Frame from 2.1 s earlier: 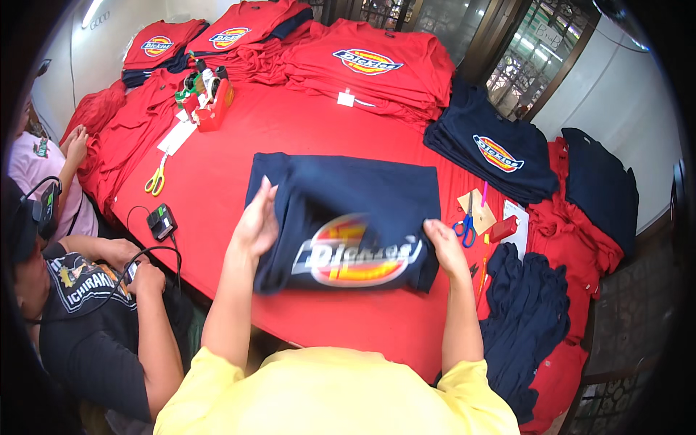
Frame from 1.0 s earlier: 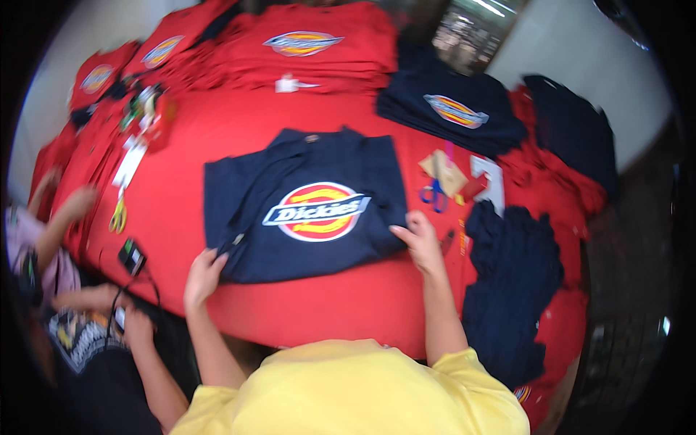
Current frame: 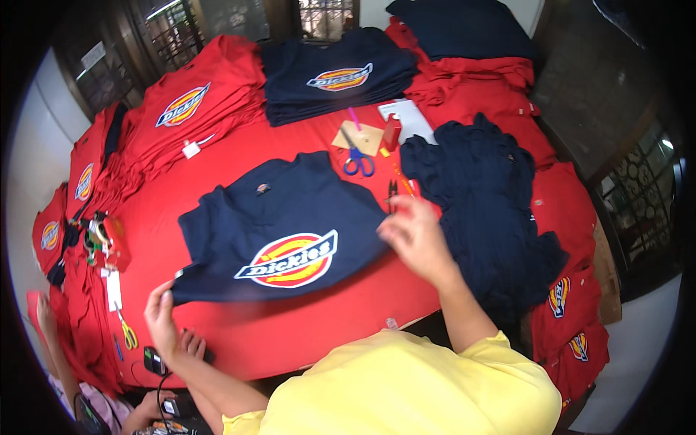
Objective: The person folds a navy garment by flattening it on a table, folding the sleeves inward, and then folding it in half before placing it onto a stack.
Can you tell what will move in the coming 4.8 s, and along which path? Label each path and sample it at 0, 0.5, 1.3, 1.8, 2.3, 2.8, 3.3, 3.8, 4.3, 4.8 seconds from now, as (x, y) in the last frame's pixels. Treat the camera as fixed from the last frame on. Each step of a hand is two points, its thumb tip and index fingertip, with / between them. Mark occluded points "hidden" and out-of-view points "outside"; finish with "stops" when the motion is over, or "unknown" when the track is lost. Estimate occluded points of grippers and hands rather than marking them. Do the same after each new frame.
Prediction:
navy Dickies tank top: (283, 234) (292, 233) (641, 286) (615, 310) (575, 359) (587, 351) (597, 351) (592, 356) (595, 356) (583, 361)
left hand: (163, 292)/(166, 281) (240, 309)/(242, 295) (281, 242)/(275, 226) (278, 241)/(272, 226) (269, 243)/(262, 228) (278, 235)/(275, 224) (572, 358)/(585, 353) (579, 362)/(590, 354) (590, 348)/(593, 322) (568, 361)/(575, 338)
right hand: (379, 240)/(378, 233) (272, 259)/(291, 213) (651, 294)/(663, 274) (645, 322)/(655, 311) (545, 395)/(548, 402) (565, 348)/(581, 343) (574, 370)/(584, 370) (580, 362)/(589, 367) (610, 361)/(607, 371) (589, 375)/(587, 386)

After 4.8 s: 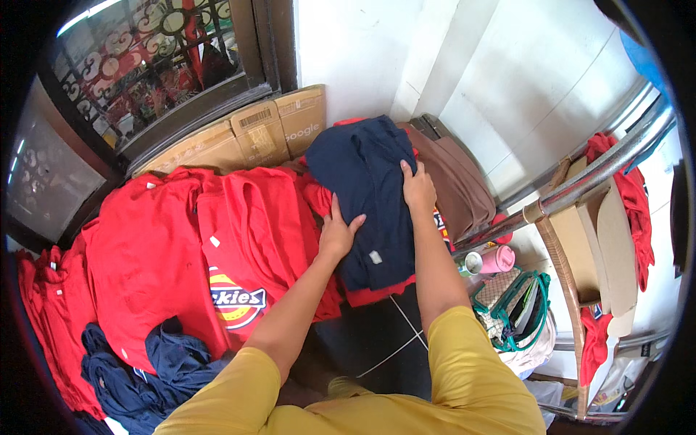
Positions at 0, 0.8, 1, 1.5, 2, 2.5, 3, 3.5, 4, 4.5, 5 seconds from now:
navy Dickies tank top: (372, 198) (355, 218) (355, 218) (355, 218) (355, 218) (355, 218) (355, 218) hidden hidden hidden hidden
navy Dickies tank top: hidden hidden hidden hidden hidden (162, 428) outside outside outside outside outside
left hand: (363, 214)/(330, 191) (277, 268)/(258, 234) (293, 274)/(272, 239) (280, 290)/(246, 267) (283, 346)/(269, 319) outside outside outside outside outside outside
right hand: (405, 158)/(424, 152) (293, 253)/(288, 243) (268, 226)/(262, 208) (285, 278)/(278, 254) (294, 272)/(290, 251) (152, 413)/(140, 406) unknown

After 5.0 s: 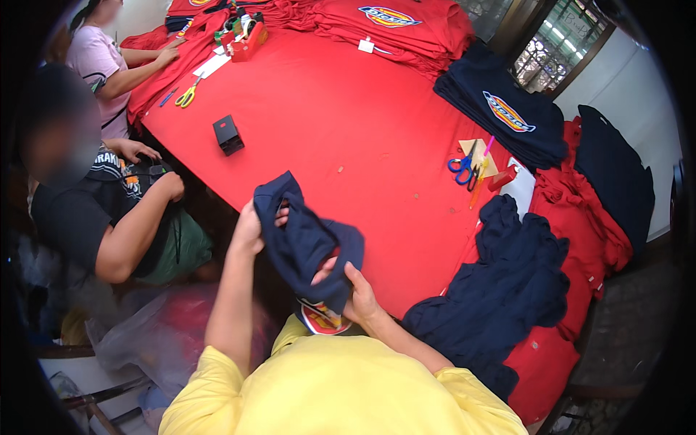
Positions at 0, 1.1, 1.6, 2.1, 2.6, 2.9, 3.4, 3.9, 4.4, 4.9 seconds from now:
navy Dickies tank top: (310, 256) (333, 281) (354, 225) (357, 211) (357, 209) (356, 208) (360, 202) (370, 203) (372, 210) (367, 215)
left hand: (266, 195)/(279, 193) (162, 202)/(146, 168) (324, 138)/(322, 121) (331, 114)/(330, 114) (346, 109)/(337, 107) (333, 100)/(325, 102) (297, 221)/(290, 210) (305, 221)/(298, 210) (311, 221)/(312, 223) (309, 217)/(316, 207)
right hand: (352, 262)/(323, 258) (515, 326)/(496, 304) (442, 178)/(443, 170) (432, 147)/(441, 151) (431, 144)/(440, 151) (429, 143)/(437, 142) (323, 121)/(324, 113) (345, 196)/(339, 187) (329, 226)/(330, 219) (348, 236)/(350, 233)

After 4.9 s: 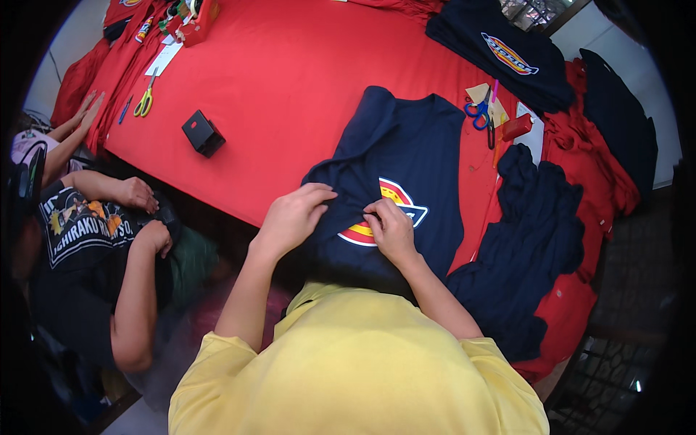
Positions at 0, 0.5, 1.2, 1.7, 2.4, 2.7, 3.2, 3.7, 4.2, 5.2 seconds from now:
navy Dickies tank top: (386, 190) (392, 197) (351, 190) (351, 194) (350, 104) (348, 106) (340, 96) (362, 121) (364, 124) (358, 114)
left hand: (324, 208)/(330, 195) (304, 190)/(298, 190) (327, 213)/(324, 201) (275, 222)/(261, 211) (281, 66)/(258, 35) (269, 187)/(254, 158) (229, 149)/(225, 142) (250, 188)/(247, 165) (215, 196)/(207, 167) (298, 226)/(299, 183)
right hand: (369, 215)/(371, 213) (454, 218)/(464, 210) (374, 205)/(365, 199) (426, 224)/(428, 217) (497, 85)/(502, 70) (435, 209)/(443, 180) (480, 182)/(489, 162) (471, 201)/(472, 185) (504, 215)/(515, 192) (428, 209)/(415, 187)

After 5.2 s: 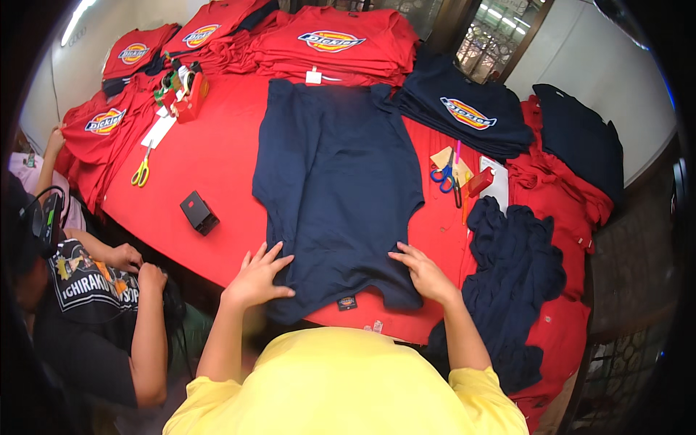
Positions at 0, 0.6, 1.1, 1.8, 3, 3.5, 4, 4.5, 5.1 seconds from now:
navy Dickies tank top: (337, 196) (329, 221) (329, 174) (391, 184) (467, 108) stops
navy Dickies tank top: hidden hidden hidden hidden (506, 269) (505, 282) (530, 278) (331, 283) (325, 291)
left hand: (291, 297)/(290, 259) (289, 318)/(290, 308) (253, 229)/(233, 210) (120, 118)/(119, 105) (344, 164)/(343, 149) (324, 229)/(327, 213) (394, 298)/(403, 263) (255, 275)/(256, 275) (281, 253)/(277, 250)
right hand: (407, 272)/(393, 254) (413, 306)/(403, 304) (423, 228)/(428, 221) (575, 177)/(575, 169) (536, 205)/(536, 205) (533, 252)/(536, 251) (494, 249)/(494, 254) (392, 310)/(393, 295) (323, 257)/(328, 247)

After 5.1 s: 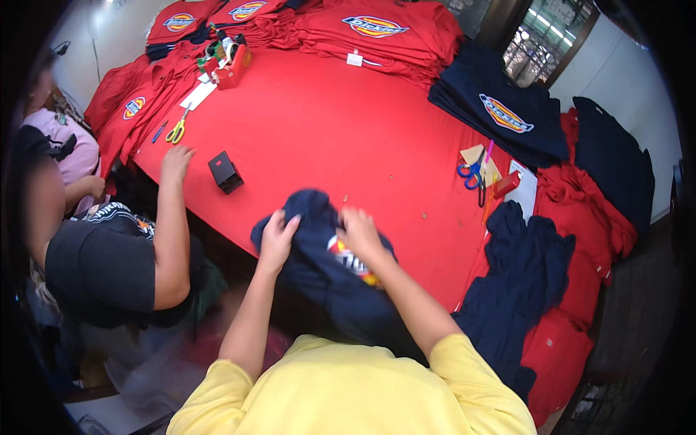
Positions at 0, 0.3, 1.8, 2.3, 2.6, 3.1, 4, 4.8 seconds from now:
navy Dickies tank top: (332, 266) (329, 314) (237, 379) (306, 356) (361, 321) (342, 301) (317, 207) (314, 202)
left hand: (295, 221)/(292, 218) (273, 345)/(294, 339) outside/(168, 422) (201, 397)/(193, 384) (238, 311)/(248, 297) (221, 269)/(222, 259) (290, 118)/(290, 119) (293, 120)/(290, 122)
right hand: (336, 232)/(342, 223) (394, 257)/(392, 247) (386, 304)/(365, 308) (486, 310)/(474, 279) (499, 289)/(510, 258) (474, 278)/(481, 277) (397, 153)/(403, 147) (381, 156)/(390, 148)

